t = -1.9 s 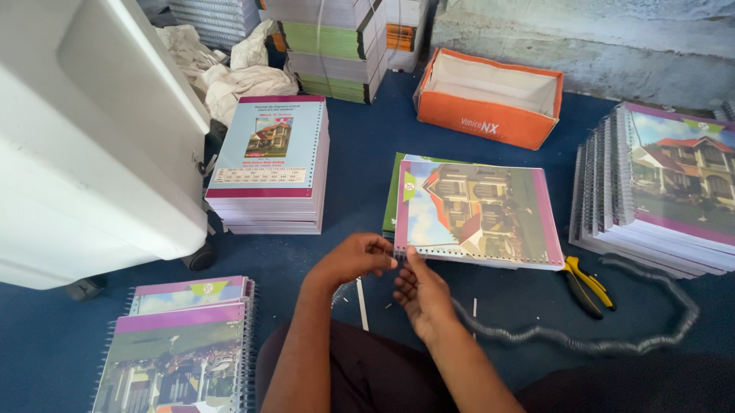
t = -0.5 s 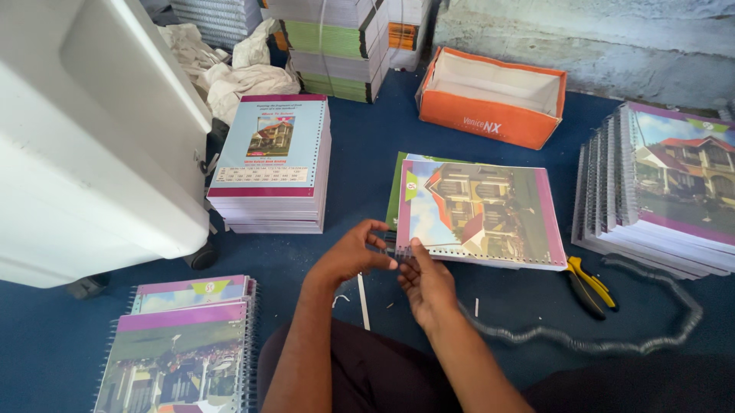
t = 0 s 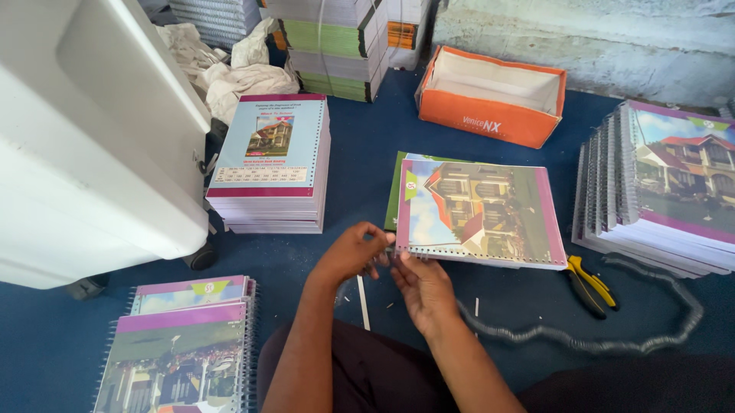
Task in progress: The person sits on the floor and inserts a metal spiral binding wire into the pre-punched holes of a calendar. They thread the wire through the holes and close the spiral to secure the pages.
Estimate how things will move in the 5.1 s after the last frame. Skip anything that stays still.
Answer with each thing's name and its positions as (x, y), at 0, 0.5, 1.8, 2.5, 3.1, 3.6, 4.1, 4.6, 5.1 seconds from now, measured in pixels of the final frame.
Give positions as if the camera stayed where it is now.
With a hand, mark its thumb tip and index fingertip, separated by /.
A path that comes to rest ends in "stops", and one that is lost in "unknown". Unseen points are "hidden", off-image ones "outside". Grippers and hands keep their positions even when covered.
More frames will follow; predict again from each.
left hand: (393, 236)/(385, 240) (394, 251)/(385, 243) (396, 257)/(386, 240) (397, 261)/(389, 235) (400, 264)/(388, 237) (389, 241)/(388, 241) (394, 254)/(384, 238) (397, 266)/(385, 233) (395, 266)/(385, 232)
right hand: (406, 254)/(410, 245) (411, 247)/(402, 251) (435, 241)/(412, 264) (426, 242)/(409, 257) (413, 249)/(413, 253) (410, 255)/(410, 251) (421, 245)/(408, 259) (431, 243)/(414, 256) (436, 250)/(418, 255)

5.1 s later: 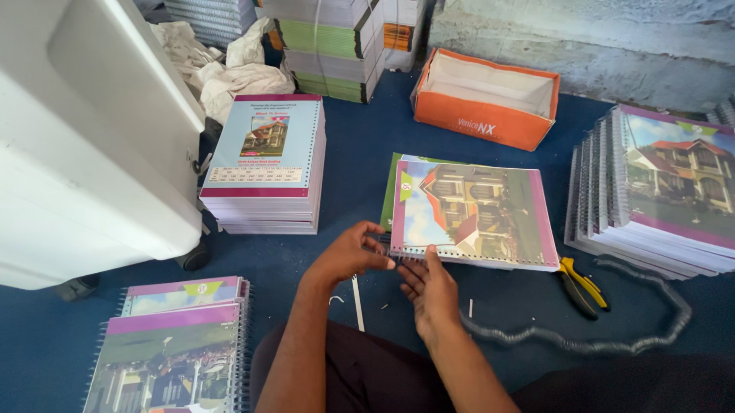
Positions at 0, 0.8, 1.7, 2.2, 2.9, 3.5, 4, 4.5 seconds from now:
left hand: (392, 267)/(383, 232) (396, 249)/(385, 238) (396, 253)/(386, 239) (398, 265)/(389, 234) (397, 250)/(383, 236) (396, 268)/(386, 232) (392, 237)/(381, 244) (395, 243)/(387, 245)
right hand: (433, 251)/(415, 255) (415, 251)/(415, 249) (419, 243)/(413, 255) (412, 250)/(411, 254) (444, 248)/(421, 252) (444, 239)/(419, 264) (421, 255)/(422, 253) (430, 245)/(415, 252)

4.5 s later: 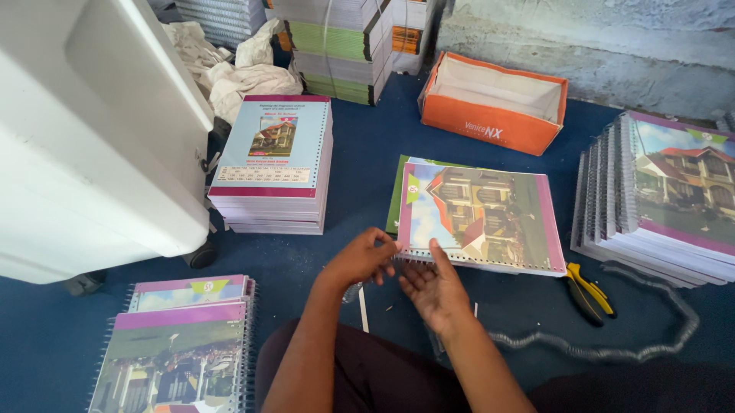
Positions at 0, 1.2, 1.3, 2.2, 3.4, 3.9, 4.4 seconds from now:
left hand: (400, 244)/(392, 246) (400, 266)/(392, 243) (402, 267)/(396, 236) (400, 246)/(393, 246) (403, 250)/(402, 264) (410, 250)/(406, 255) (409, 246)/(406, 259)
right hand: (436, 247)/(419, 253) (437, 251)/(436, 254) (441, 246)/(435, 255) (435, 249)/(426, 263) (476, 252)/(450, 259) (482, 256)/(454, 260) (451, 261)/(449, 257)

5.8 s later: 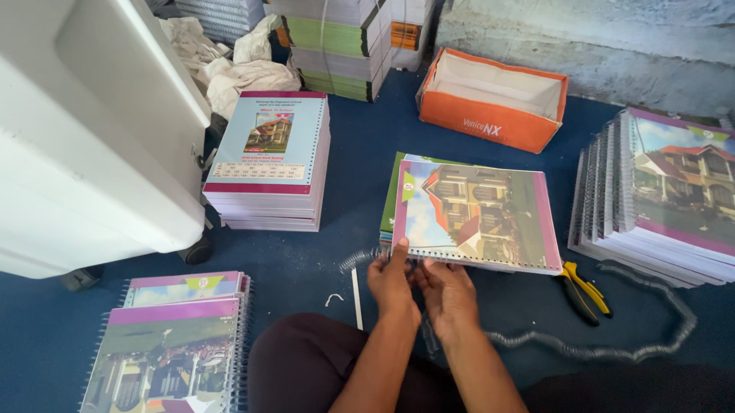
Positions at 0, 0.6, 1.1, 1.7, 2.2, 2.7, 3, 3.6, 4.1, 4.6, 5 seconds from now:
left hand: (403, 242)/(392, 250) (401, 247)/(384, 253) (396, 253)/(388, 251) (398, 244)/(394, 246) (412, 244)/(396, 250) (401, 254)/(379, 253) (404, 243)/(388, 250) (411, 247)/(394, 249) (403, 250)/(407, 253) (400, 249)/(404, 245) (409, 240)/(404, 253)
right hand: (430, 261)/(436, 245) (449, 253)/(436, 256) (457, 250)/(435, 268) (431, 258)/(435, 253) (445, 249)/(429, 258) (456, 251)/(434, 262) (435, 262)/(438, 252) (434, 255)/(427, 257) (439, 251)/(430, 267) (461, 253)/(446, 259) (444, 255)/(446, 244)

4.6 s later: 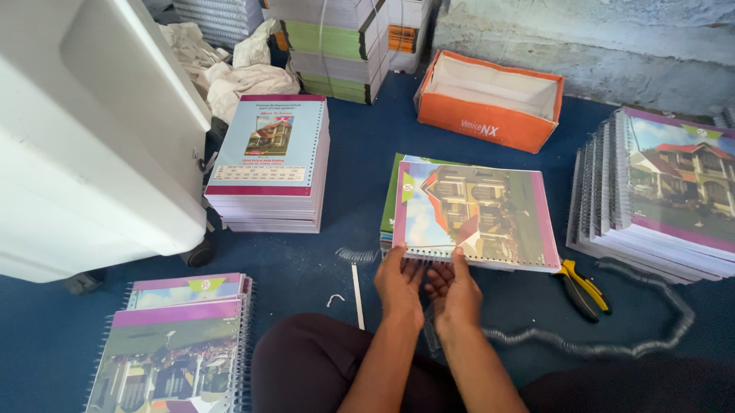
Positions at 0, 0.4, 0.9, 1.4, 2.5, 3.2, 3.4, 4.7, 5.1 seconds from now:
left hand: (399, 247)/(402, 244) (408, 239)/(403, 252) (402, 252)/(397, 238) (403, 241)/(398, 243) (399, 253)/(385, 252) (405, 254)/(381, 252) (403, 253)/(379, 255) (399, 253)/(405, 249) (406, 246)/(408, 257)
right hand: (460, 251)/(445, 257) (442, 254)/(445, 242) (443, 246)/(441, 252) (439, 257)/(444, 246) (441, 254)/(438, 261) (463, 247)/(447, 265) (469, 247)/(448, 254) (451, 258)/(449, 262) (444, 267)/(445, 257)

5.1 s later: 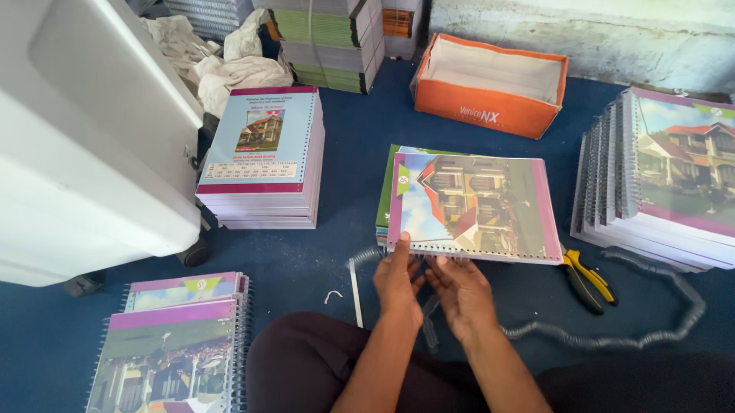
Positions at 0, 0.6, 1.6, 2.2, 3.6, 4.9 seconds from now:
right hand: (443, 260)/(445, 249) (445, 258)/(445, 252) (470, 243)/(451, 259) (454, 251)/(451, 255) (454, 252)/(451, 259) (484, 243)/(458, 262)

